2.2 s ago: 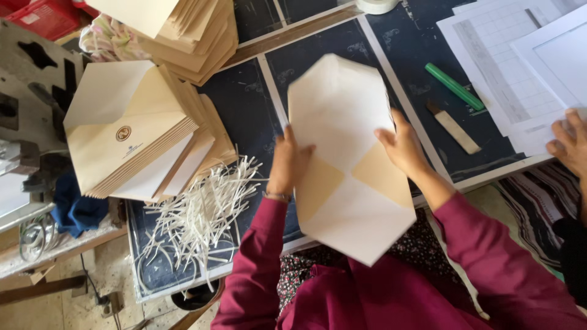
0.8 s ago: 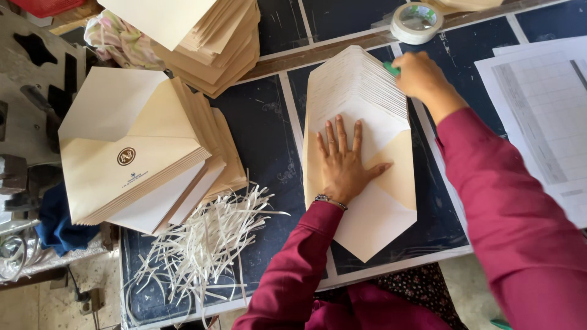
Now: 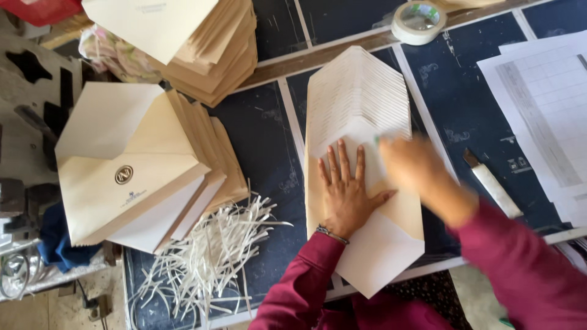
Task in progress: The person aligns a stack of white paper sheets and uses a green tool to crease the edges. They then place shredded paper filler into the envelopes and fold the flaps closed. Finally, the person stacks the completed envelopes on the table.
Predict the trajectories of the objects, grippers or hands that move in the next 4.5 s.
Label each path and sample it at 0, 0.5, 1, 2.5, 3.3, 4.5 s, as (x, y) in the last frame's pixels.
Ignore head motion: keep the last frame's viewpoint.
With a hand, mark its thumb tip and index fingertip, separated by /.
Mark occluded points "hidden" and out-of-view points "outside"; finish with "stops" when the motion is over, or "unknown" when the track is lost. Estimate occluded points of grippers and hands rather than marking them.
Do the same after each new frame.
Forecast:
stack of open cream and white envelopes: (363, 170) (362, 172) (361, 177) (363, 183) (365, 198) (363, 204)
green creasing tool: (383, 145) (383, 131) (371, 141) (318, 158) (394, 176) (412, 164)
left hand: (396, 199)/(362, 152) (396, 205)/(362, 158) (396, 218)/(361, 168) (386, 236)/(369, 212) (402, 258)/(365, 204) (398, 266)/(359, 212)
right hand: (396, 160)/(389, 158) (400, 143)/(391, 144) (388, 154)/(383, 160) (322, 173)/(317, 156) (407, 194)/(404, 193) (420, 181)/(410, 170)

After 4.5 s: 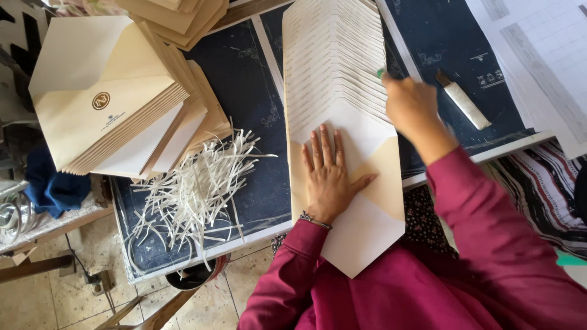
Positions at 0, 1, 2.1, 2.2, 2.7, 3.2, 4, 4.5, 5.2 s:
green creasing tool: (384, 77) (375, 140) (369, 82) (367, 81) (358, 80) (294, 51) (395, 19) (472, 34) (427, 30)
left hand: (378, 183)/(339, 138) (369, 201)/(337, 145) (364, 124)/(324, 95) (364, 123)/(324, 95) (363, 129)/(324, 99) (364, 130)/(326, 103) (365, 129)/(326, 98) (373, 133)/(363, 86) (374, 141)/(361, 94)
right hand: (395, 101)/(386, 94) (386, 162)/(375, 145) (383, 98)/(372, 95) (382, 97)/(376, 102) (365, 95)/(362, 101) (299, 57)/(295, 60) (362, 31)/(378, 20) (462, 27)/(470, 19) (416, 64)/(430, 60)

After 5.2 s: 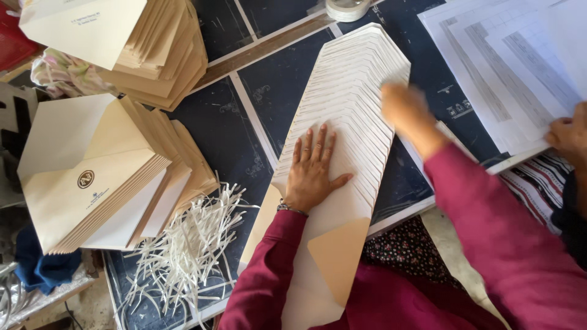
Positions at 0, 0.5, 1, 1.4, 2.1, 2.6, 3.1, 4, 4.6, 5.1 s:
stack of open cream and white envelopes: (328, 179) (329, 174) (327, 174) (327, 169) (336, 152) stops
green creasing tool: (389, 74) (364, 73) (321, 121) (420, 74) (409, 49) (402, 41) (388, 47) (401, 31) (394, 33) (402, 29)
left hand: (353, 181)/(336, 139) (353, 186)/(330, 141) (352, 188)/(330, 144) (350, 188)/(328, 143) (357, 158)/(331, 119) stops
right hand: (384, 104)/(396, 98) (368, 86)/(367, 82) (333, 145)/(323, 122) (390, 72)/(410, 75) (382, 59)/(394, 55) (384, 54)/(390, 54) (373, 64)/(377, 61) (379, 42)/(388, 44) (377, 50)/(383, 47) (374, 45)/(389, 40)

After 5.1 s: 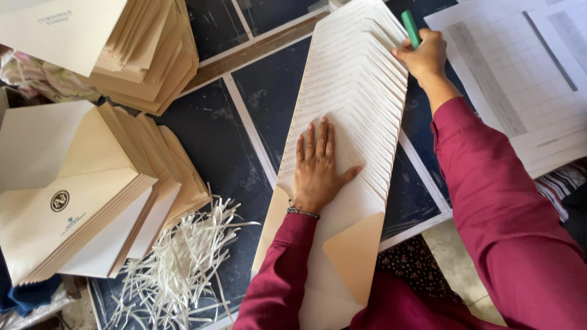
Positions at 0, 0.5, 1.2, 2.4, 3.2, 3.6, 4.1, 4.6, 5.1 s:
green creasing tool: (414, 33) (410, 29) (411, 25) (414, 21) (416, 19) (413, 21) (417, 22) (421, 18) (410, 23)
right hand: (382, 49)/(400, 44) (385, 42)/(395, 39) (384, 46)/(399, 43) (389, 38)/(406, 44) (393, 40)/(398, 32) (387, 39)/(396, 36) (386, 39)/(401, 37) (389, 34)/(404, 27) (384, 40)/(395, 36)

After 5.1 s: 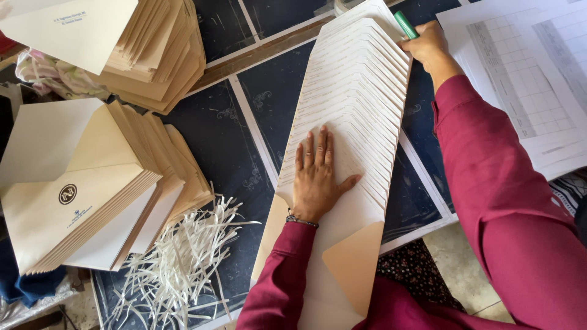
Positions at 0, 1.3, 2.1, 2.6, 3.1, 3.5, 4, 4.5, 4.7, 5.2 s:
stack of open cream and white envelopes: (339, 167) (337, 180) (336, 176) (335, 175) (335, 176) (336, 175) (336, 175) (338, 169) stops
green creasing tool: (408, 28) (429, 141) stops
blade with white wrapped handle: hidden (461, 160) (453, 151) (436, 132) (403, 109) (393, 94) (396, 71) (395, 44) hidden hidden
left hand: (360, 180)/(330, 138) (370, 154)/(350, 122) (379, 156)/(364, 119) (379, 158)/(364, 120) (379, 157)/(374, 123) stops
right hand: (385, 45)/(396, 41) (332, 248)/(338, 228) (441, 162)/(457, 148) (427, 145)/(438, 134) (401, 115)/(399, 101) (399, 112)/(401, 87) (399, 86)/(407, 62) (398, 54)/(405, 34) (396, 43)/(391, 42) (401, 39)/(390, 34)

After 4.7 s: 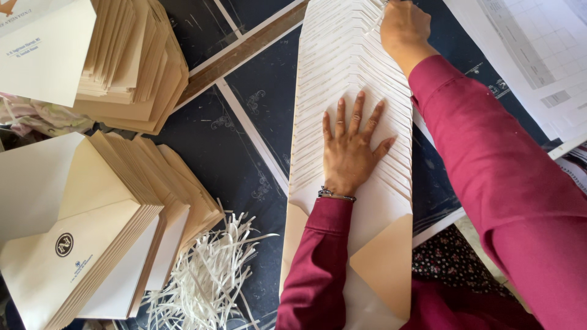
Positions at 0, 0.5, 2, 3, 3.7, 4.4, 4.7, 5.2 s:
stack of open cream and white envelopes: (352, 163) (351, 163) (349, 161) (351, 160) (348, 173) (351, 190) stops
blade with white wrapped handle: hidden hidden (314, 23) hidden (410, 204) (402, 130) (398, 122) (397, 88)
small bunch of white paper strips: (374, 27) hidden (300, 38) hidden (437, 208) (384, 139) (392, 129) (380, 96)
left hand: (396, 145)/(383, 107) (394, 144)/(382, 107) (392, 143)/(377, 111) (397, 143)/(384, 104) (365, 166)/(358, 136) (401, 248)/(363, 181) (402, 248)/(363, 180) (398, 240)/(361, 180)
right hand: (397, 12)/(390, 12) (403, 6)/(389, 2) (328, 32)/(308, 6) unknown

